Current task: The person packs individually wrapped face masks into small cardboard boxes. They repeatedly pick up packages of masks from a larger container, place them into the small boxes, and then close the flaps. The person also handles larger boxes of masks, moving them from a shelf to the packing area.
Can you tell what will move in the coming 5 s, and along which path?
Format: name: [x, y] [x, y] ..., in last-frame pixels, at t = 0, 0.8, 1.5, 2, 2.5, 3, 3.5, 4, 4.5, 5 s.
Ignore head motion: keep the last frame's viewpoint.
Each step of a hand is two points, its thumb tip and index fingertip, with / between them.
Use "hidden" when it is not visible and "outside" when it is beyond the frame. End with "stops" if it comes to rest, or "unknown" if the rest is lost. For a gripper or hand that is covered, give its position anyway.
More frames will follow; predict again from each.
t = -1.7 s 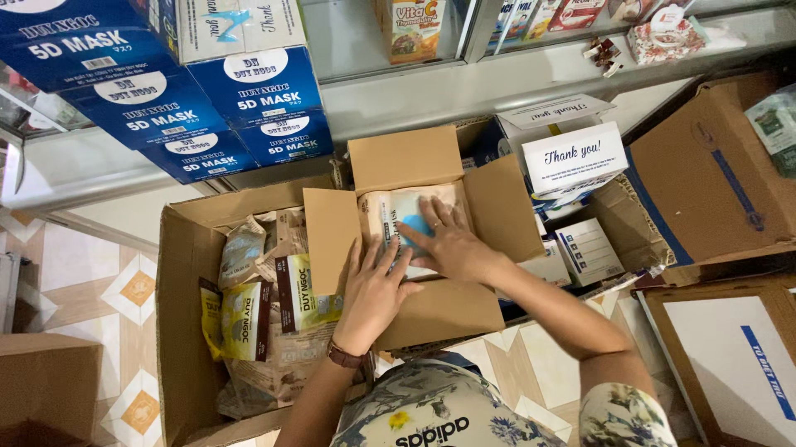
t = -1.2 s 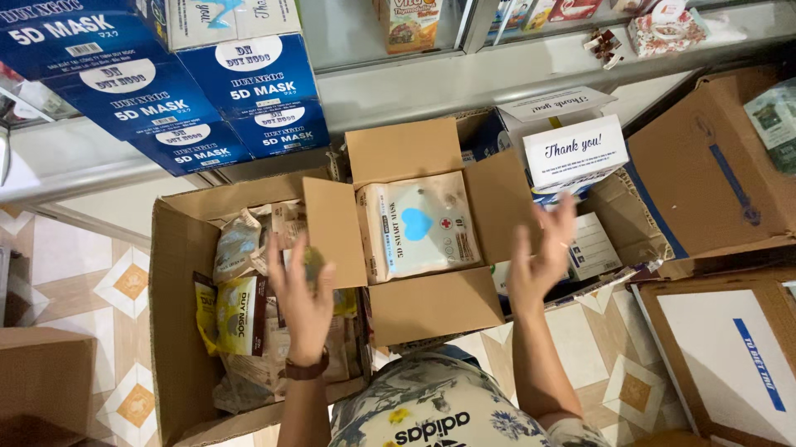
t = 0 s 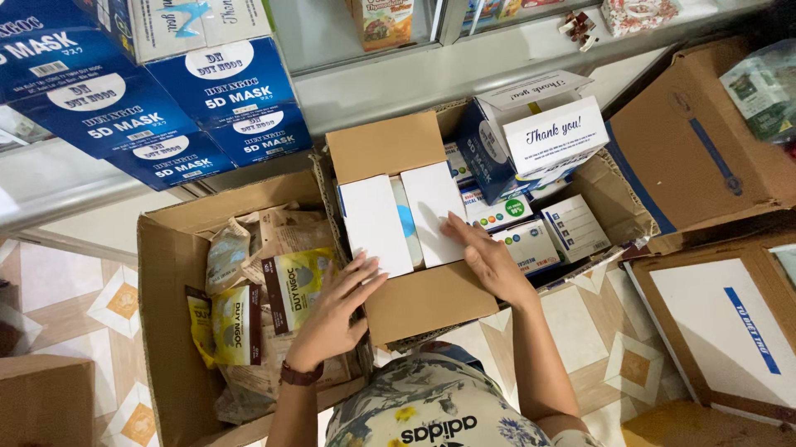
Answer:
blue and white Thank you mask box: [403, 226] [402, 224] [400, 224] [468, 230] [515, 241] [493, 207] [510, 227] [532, 223] [494, 202] [585, 208]
left hand: [364, 314]/[384, 276] [371, 231]/[339, 187] [357, 223]/[353, 201] [432, 261]/[404, 212] [509, 283]/[472, 226] [503, 252]/[459, 205] [512, 281]/[462, 228] [543, 278]/[497, 220] [506, 254]/[456, 202] [605, 345]/[568, 255]
right hand: [465, 251]/[454, 213] [454, 244]/[462, 208] [450, 235]/[460, 208] [519, 243]/[532, 208] [570, 247]/[566, 224] [540, 204]/[525, 180] [552, 221]/[538, 194] [564, 217]/[552, 190] [532, 189]/[515, 166] [638, 217]/[636, 191]

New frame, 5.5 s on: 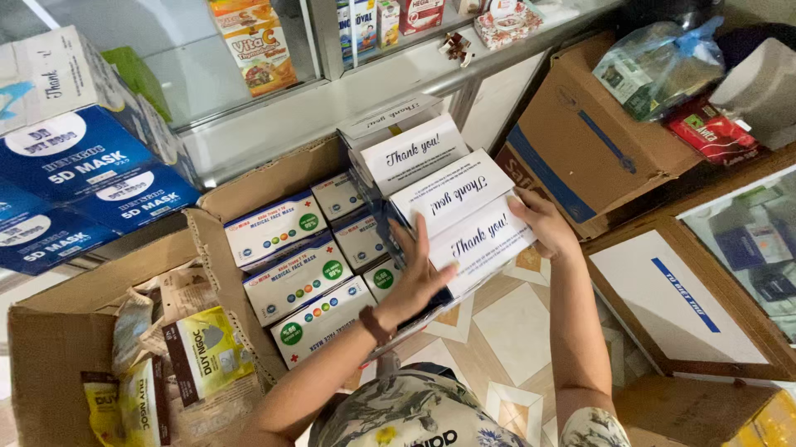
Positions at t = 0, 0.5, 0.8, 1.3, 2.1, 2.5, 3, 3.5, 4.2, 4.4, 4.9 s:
blue and white Thank you mask box: hidden hidden hidden hidden hidden hidden hidden outside [285, 269] [295, 282] [268, 283]
left hand: [447, 267]/[414, 212] [449, 256]/[422, 217] [453, 257]/[420, 215] [400, 268]/[397, 236] [141, 316]/[153, 293] outside outside outside [229, 283]/[224, 249] [238, 286]/[248, 248] [236, 286]/[232, 242]
right hand: [511, 199]/[507, 190] [506, 199]/[504, 193] [505, 200]/[502, 191] [478, 221]/[485, 201] [156, 281]/[132, 275] outside outside [74, 171]/[65, 107] [327, 349]/[350, 310] [325, 367]/[343, 330] [362, 292]/[364, 264]

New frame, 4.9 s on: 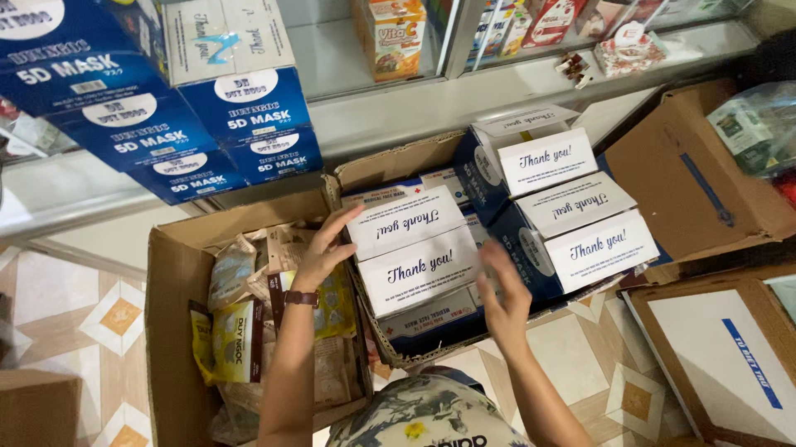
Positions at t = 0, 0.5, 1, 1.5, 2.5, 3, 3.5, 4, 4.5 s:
yellow Duy Ngoc mask pack: [323, 302] [323, 302] [323, 302] [323, 302] [323, 302] [323, 302] [323, 302] [323, 302] [298, 304]
left hand: [357, 249]/[360, 208] [358, 246]/[358, 213] [349, 203]/[343, 197] [383, 212]/[377, 189] [336, 308]/[327, 300] [359, 303]/[339, 281] [263, 299]/[263, 291] [299, 321]/[277, 324] [276, 314]/[280, 310]
right hand: [475, 280]/[479, 254] [517, 265]/[495, 267] [478, 313]/[483, 297] [465, 311]/[454, 276] [485, 272]/[487, 248] [474, 275]/[492, 245] [462, 302]/[481, 259] [384, 301]/[384, 281] [380, 298]/[381, 285]

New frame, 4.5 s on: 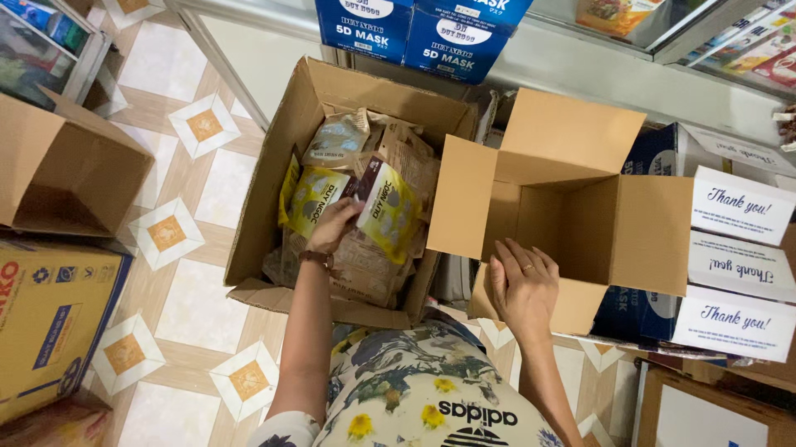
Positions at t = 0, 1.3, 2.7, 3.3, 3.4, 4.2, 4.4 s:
blue and white Thank you mask box: [553, 217] [574, 231] [558, 223] [561, 228] [561, 228] [553, 228] [552, 227]
yellow Duy Ngoc mask pack: [389, 209] [580, 196] [512, 219] [520, 233] stops
left hand: [359, 204]/[361, 202] [536, 285]/[535, 271] [506, 303]/[519, 272] [507, 302]/[515, 276] [509, 300]/[517, 276] [360, 233]/[343, 222] [346, 224]/[328, 215]
right hand: [494, 256]/[500, 244] [560, 313]/[579, 239] [539, 250]/[538, 220] [513, 283]/[514, 258] [506, 287]/[511, 259] [484, 275]/[495, 255] [483, 276]/[493, 257]

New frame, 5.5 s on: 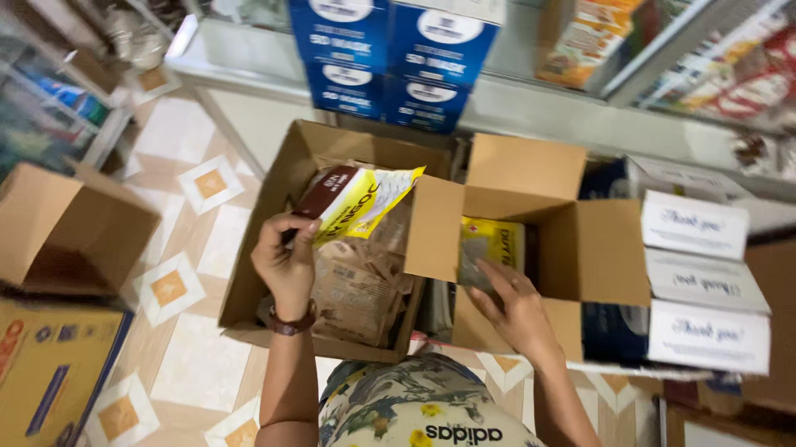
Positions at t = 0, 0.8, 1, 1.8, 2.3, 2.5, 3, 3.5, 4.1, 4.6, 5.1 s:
yellow Duy Ngoc mask pack: [357, 202] [518, 231] [529, 230] [505, 249] [495, 252] stops
yellow Duy Ngoc mask pack: [284, 231] [284, 231] [284, 231] [284, 231] [284, 231] [284, 231] [284, 231] [280, 225] [280, 228] [304, 206] [341, 194]
left hand: [312, 224]/[304, 225] [464, 225]/[458, 222] [463, 235]/[460, 221] [487, 320]/[495, 296] [487, 320]/[499, 295] [484, 320]/[497, 294] [431, 265]/[433, 262] [297, 226]/[288, 218] [287, 239]/[283, 228] [282, 224]/[273, 213] [305, 221]/[296, 202]
right hand: [475, 294]/[483, 263] [542, 260]/[543, 240] [565, 250]/[563, 237] [543, 257]/[554, 221] [511, 277]/[503, 256] [502, 284]/[495, 268] [473, 288]/[477, 269] [461, 281]/[464, 267] [460, 281]/[464, 267] [465, 288]/[469, 273] [469, 292]/[474, 274]

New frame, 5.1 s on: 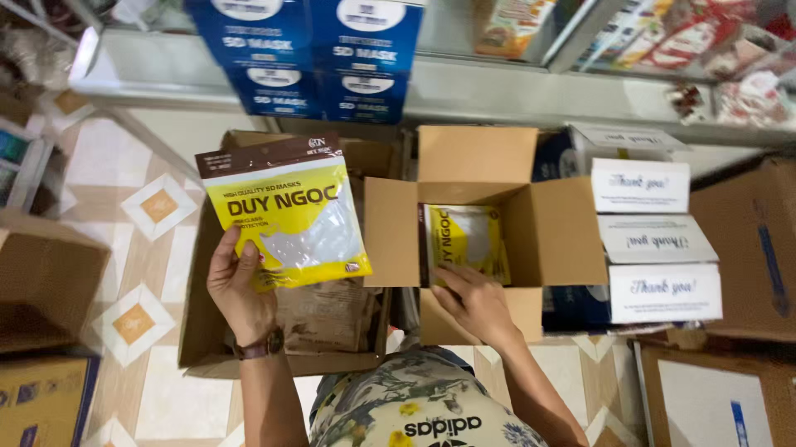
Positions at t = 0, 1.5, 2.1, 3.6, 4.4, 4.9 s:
yellow Duy Ngoc mask pack: [286, 211] [500, 219] [464, 236] [452, 235] stops
beige mask pack: [321, 313] [321, 313] [321, 313] [321, 313] [304, 300] [254, 248]
left hand: [252, 246]/[238, 229] [394, 243]/[388, 215] [394, 245]/[390, 221] [294, 248]/[284, 238] [323, 300]/[311, 292] [233, 264]/[226, 262]
right hand: [436, 289]/[438, 269] [542, 214]/[544, 207] [506, 231]/[511, 191] [426, 299]/[429, 268] stops

